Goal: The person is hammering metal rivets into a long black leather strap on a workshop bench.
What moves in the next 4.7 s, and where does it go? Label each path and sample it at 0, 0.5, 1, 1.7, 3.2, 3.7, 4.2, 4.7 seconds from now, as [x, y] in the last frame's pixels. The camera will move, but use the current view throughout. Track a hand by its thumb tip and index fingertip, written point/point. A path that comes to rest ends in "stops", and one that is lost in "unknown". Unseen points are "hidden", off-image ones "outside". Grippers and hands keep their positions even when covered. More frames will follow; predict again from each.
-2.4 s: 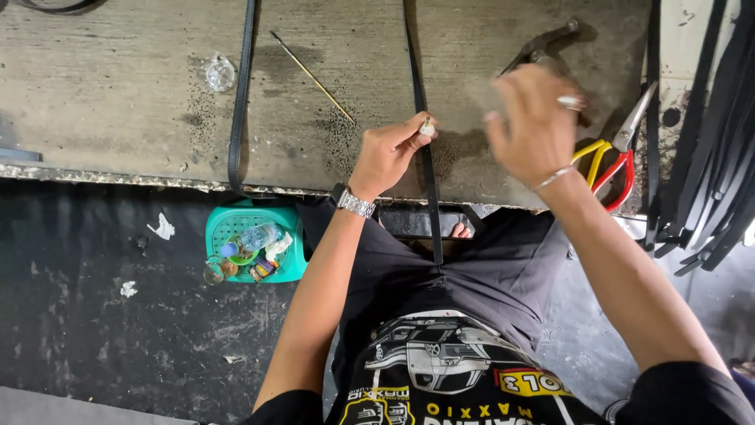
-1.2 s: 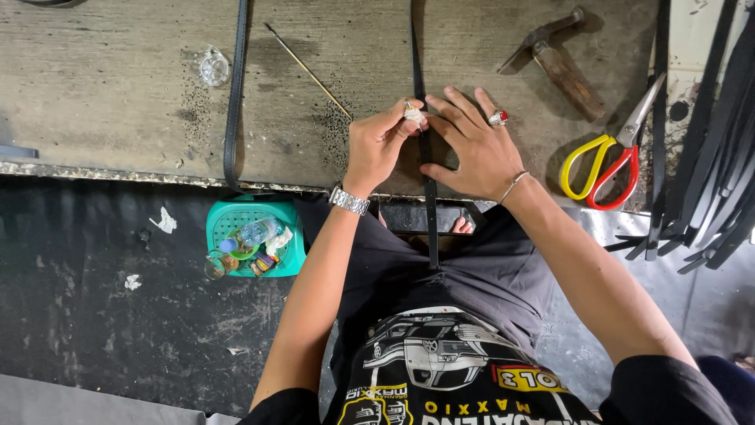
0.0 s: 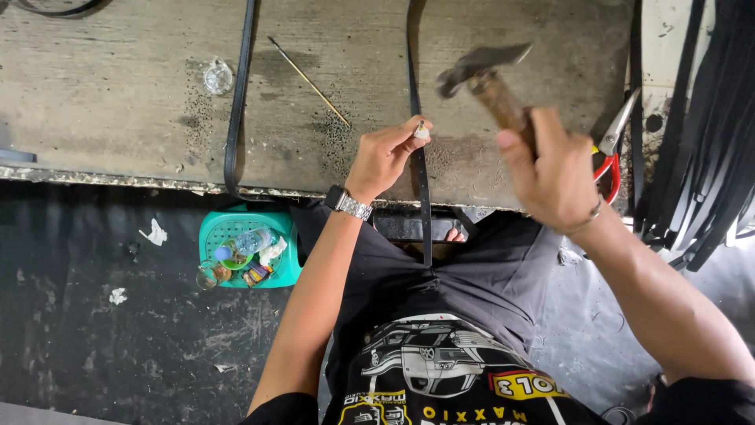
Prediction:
wooden-handled hammer: [498, 99] [463, 136] [549, 69] [551, 80] [551, 80] [551, 80] [551, 80] [507, 107]
metal punch with white wrapping: [421, 132] [421, 133] [421, 130] [403, 119] [412, 121] [414, 122] [421, 129] [424, 131]
left hand: [426, 138]/[430, 118] [420, 139]/[426, 122] [424, 137]/[428, 120] [405, 122]/[408, 105] [417, 126]/[419, 110] [418, 128]/[422, 112] [423, 135]/[430, 118] [426, 138]/[432, 124]
right hand: [501, 135]/[523, 142] [471, 165]/[495, 160] [526, 107]/[545, 71] [414, 169]/[417, 120] [415, 171]/[421, 122] [414, 171]/[420, 122] [533, 96]/[575, 72] [508, 143]/[525, 141]

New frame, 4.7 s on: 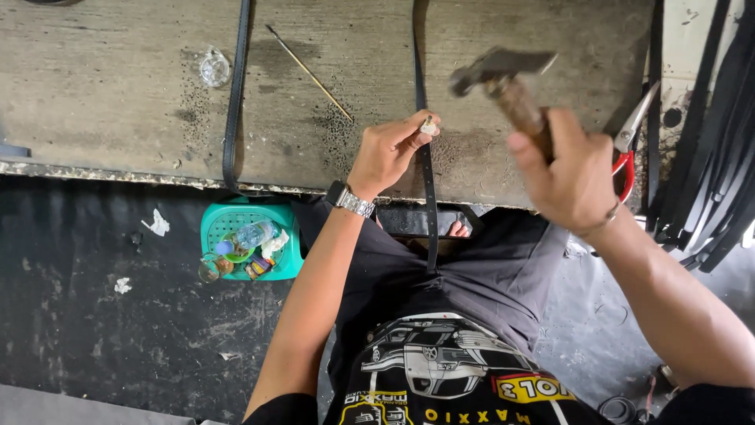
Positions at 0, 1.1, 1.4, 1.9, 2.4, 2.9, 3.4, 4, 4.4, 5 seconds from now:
wooden-handled hammer: [519, 106] [555, 72] [555, 72] [555, 72] [555, 72] [555, 72] [507, 107] [498, 115] [565, 67] [565, 67]
metal punch with white wrapping: [429, 128] [423, 125] [403, 116] [409, 113] [411, 112] [422, 118] [425, 124] [425, 124] [422, 119] [399, 111]
left hand: [432, 135]/[438, 121] [428, 132]/[430, 113] [405, 120]/[414, 109] [410, 115]/[413, 97] [413, 116]/[415, 98] [423, 126]/[429, 107] [425, 130]/[429, 111] [427, 131]/[431, 111] [427, 128]/[432, 110] [400, 116]/[404, 97]
right hand: [518, 144]/[536, 139] [492, 113]/[499, 81] [421, 157]/[421, 105] [418, 171]/[424, 115] [418, 170]/[424, 114] [529, 88]/[577, 53] [502, 135]/[520, 132] [497, 132]/[515, 133] [510, 93]/[520, 65] [415, 166]/[419, 113]

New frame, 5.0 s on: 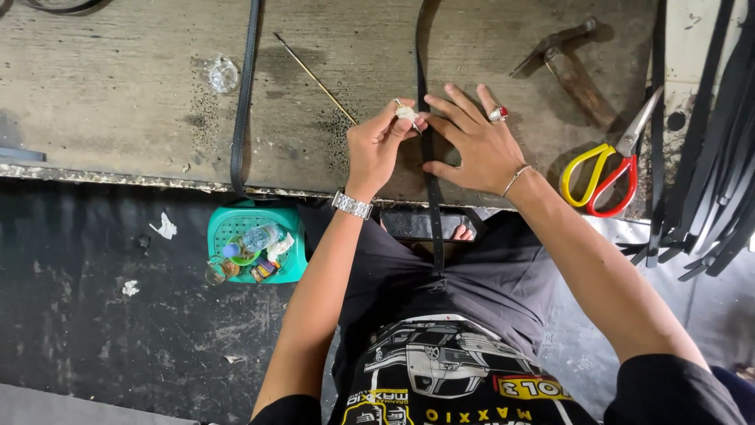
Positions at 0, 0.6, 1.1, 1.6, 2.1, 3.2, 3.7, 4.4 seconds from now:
wooden-handled hammer: [571, 77] [571, 77] [571, 77] [501, 114] [480, 121] [543, 79] stops
metal punch with white wrapping: [406, 113] [417, 117] [426, 118] [431, 123] [432, 123] [383, 211] [413, 232] [364, 223]
long black leather strap: [422, 92] [422, 92] [422, 92] [422, 92] [422, 92] [422, 92] [425, 104] [393, 113]
left hand: [407, 119]/[410, 100] [421, 124]/[424, 106] [428, 126]/[434, 105] [431, 130]/[435, 109] [431, 132]/[434, 109] [371, 194]/[385, 221] [451, 237]/[432, 244] [388, 232]/[370, 236]
right hand: [421, 168]/[425, 115] [423, 165]/[426, 117] [553, 84]/[605, 50] [503, 140]/[520, 138] [479, 140]/[511, 148] [421, 163]/[423, 114] [448, 138]/[436, 108] [396, 215]/[365, 187]

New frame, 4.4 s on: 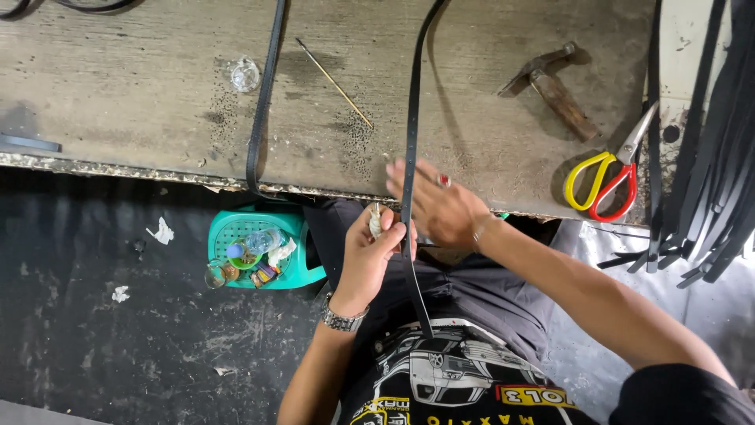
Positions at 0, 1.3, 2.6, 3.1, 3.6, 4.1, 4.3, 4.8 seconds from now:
metal punch with white wrapping: [375, 222] [439, 212] [412, 86] stops
long black leather strap: [413, 112] [503, 93] [392, 103] outside hidden hidden hidden hidden
long black leather strap: [654, 73] [654, 73] [654, 73] [654, 73] [654, 73] [654, 73] [632, 0] [677, 38]
left hand: [405, 225]/[387, 228] [458, 215]/[445, 222] outside/[42, 32] outside [311, 23]/outside [509, 120]/[522, 114] [519, 126]/[535, 123] [549, 148]/[564, 148]
right hand: [411, 212]/[382, 183] [524, 124]/[489, 90] [605, 89]/[598, 74] outside [438, 50]/[436, 18] [631, 133]/[642, 120] [631, 150]/[643, 144] [712, 171]/[708, 175]

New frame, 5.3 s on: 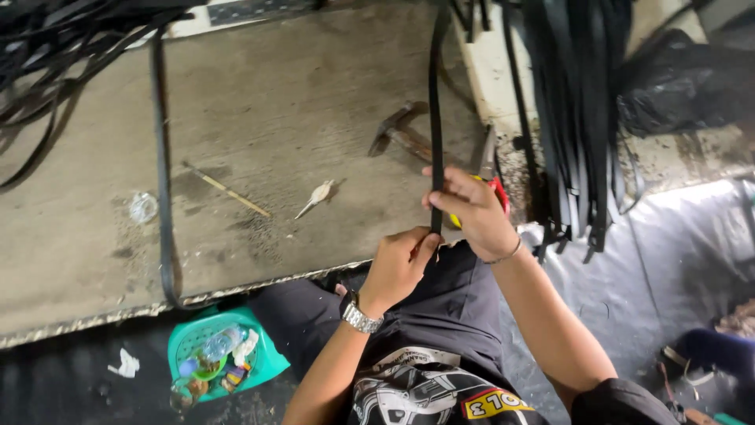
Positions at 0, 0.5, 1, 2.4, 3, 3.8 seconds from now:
metal punch with white wrapping: [319, 195] [319, 195] [319, 195] [319, 195] [306, 182] [318, 187]
long black leather strap: [435, 106] [345, 134] [344, 147] [322, 152] [326, 148] [332, 159]
left hand: [437, 233]/[438, 247] [383, 244]/[378, 268] [380, 261]/[385, 275] [331, 198]/[322, 183] [313, 185]/[302, 178] [325, 189]/[316, 175]
right hand: [430, 200]/[426, 172] [358, 109]/[352, 111] [365, 117]/[365, 133] [351, 228]/[342, 174] [352, 224]/[342, 184] [353, 210]/[348, 177]

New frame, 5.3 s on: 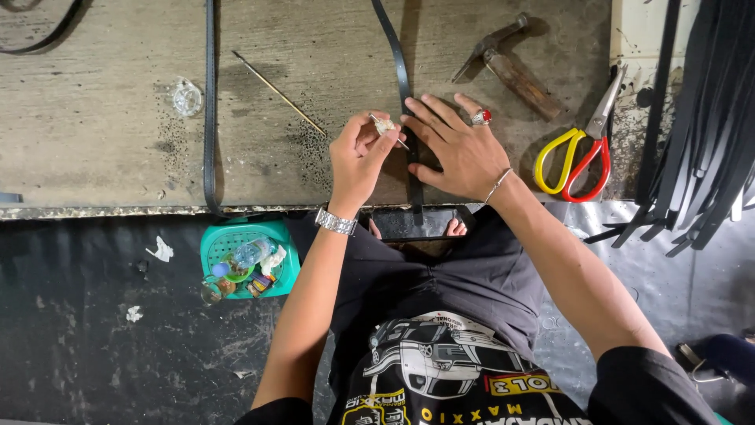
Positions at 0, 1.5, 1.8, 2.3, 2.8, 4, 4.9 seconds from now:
wooden-handled hammer: [514, 78] [514, 78] [514, 78] [514, 78] [514, 78] [514, 78] [487, 118]
metal punch with white wrapping: [386, 128] [388, 125] [393, 123] [395, 123] [399, 126] [412, 138] [414, 140]
left hand: [393, 130]/[386, 114] [391, 129]/[392, 114] [398, 127]/[400, 113] [399, 127]/[403, 113] [404, 132]/[405, 117] [418, 146]/[422, 134] [423, 151]/[420, 128]
right hand: [406, 164]/[409, 122] [404, 174]/[406, 120] [405, 177]/[408, 120] [403, 177]/[408, 121] [402, 178]/[406, 121] [499, 90]/[525, 69] [484, 146]/[508, 145]

